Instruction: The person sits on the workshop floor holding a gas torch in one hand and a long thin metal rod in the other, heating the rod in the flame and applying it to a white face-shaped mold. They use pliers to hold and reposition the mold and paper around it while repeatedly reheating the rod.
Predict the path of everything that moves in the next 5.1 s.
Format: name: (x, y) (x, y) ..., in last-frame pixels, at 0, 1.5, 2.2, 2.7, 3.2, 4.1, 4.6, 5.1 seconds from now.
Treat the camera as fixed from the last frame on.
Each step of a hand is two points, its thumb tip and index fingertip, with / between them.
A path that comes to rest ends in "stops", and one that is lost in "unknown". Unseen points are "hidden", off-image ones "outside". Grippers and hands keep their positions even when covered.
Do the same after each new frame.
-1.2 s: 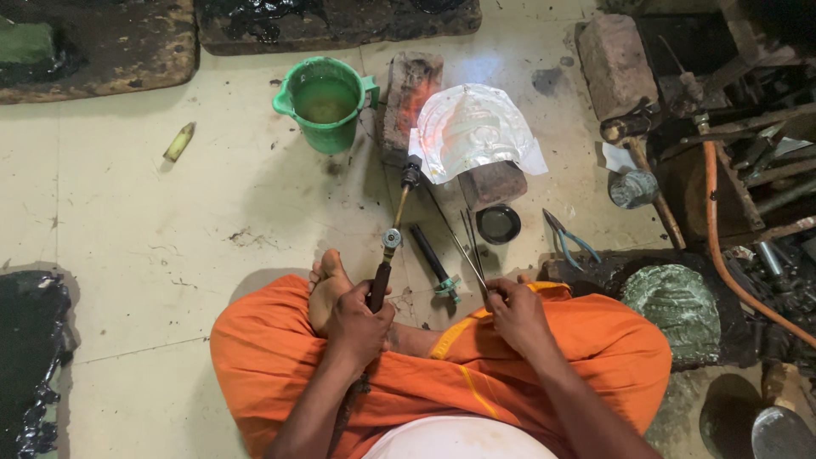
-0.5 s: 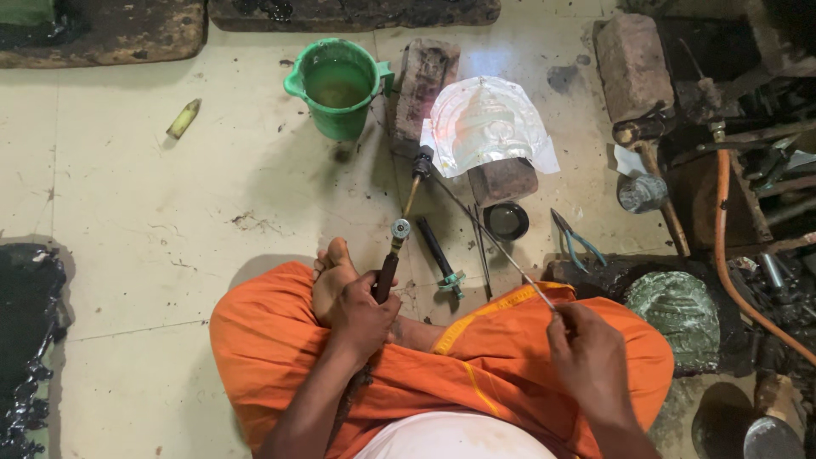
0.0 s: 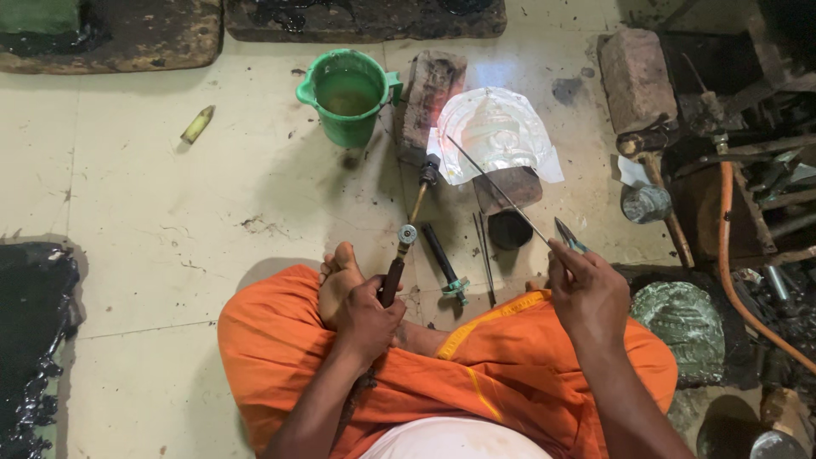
long thin metal rod: (502, 194) (494, 209) (493, 206) (494, 206) (493, 204) (514, 177) (499, 189) (497, 191)
right hand: (553, 258)/(552, 243) (538, 260)/(539, 248) (534, 259)/(535, 247) (533, 254)/(535, 244) (530, 253)/(533, 244) (563, 243)/(564, 233) (543, 237)/(544, 229) (541, 238)/(542, 231)

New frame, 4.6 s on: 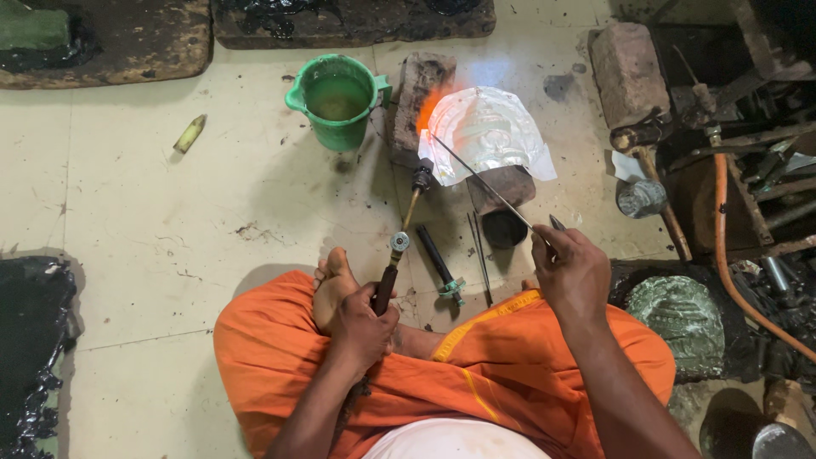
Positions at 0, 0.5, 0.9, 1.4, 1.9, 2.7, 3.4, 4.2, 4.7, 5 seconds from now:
long thin metal rod: (491, 190) (490, 192) (488, 193) (488, 195) (488, 193) (499, 184) (488, 192) (488, 192) (501, 176) (492, 189)
right hand: (535, 237)/(537, 229) (534, 238)/(535, 230) (532, 239)/(533, 231) (532, 240)/(534, 232) (533, 241)/(535, 232) (549, 239)/(553, 229) (536, 240)/(540, 231) (536, 239)/(539, 231) (550, 233)/(555, 227) (541, 236)/(542, 231)

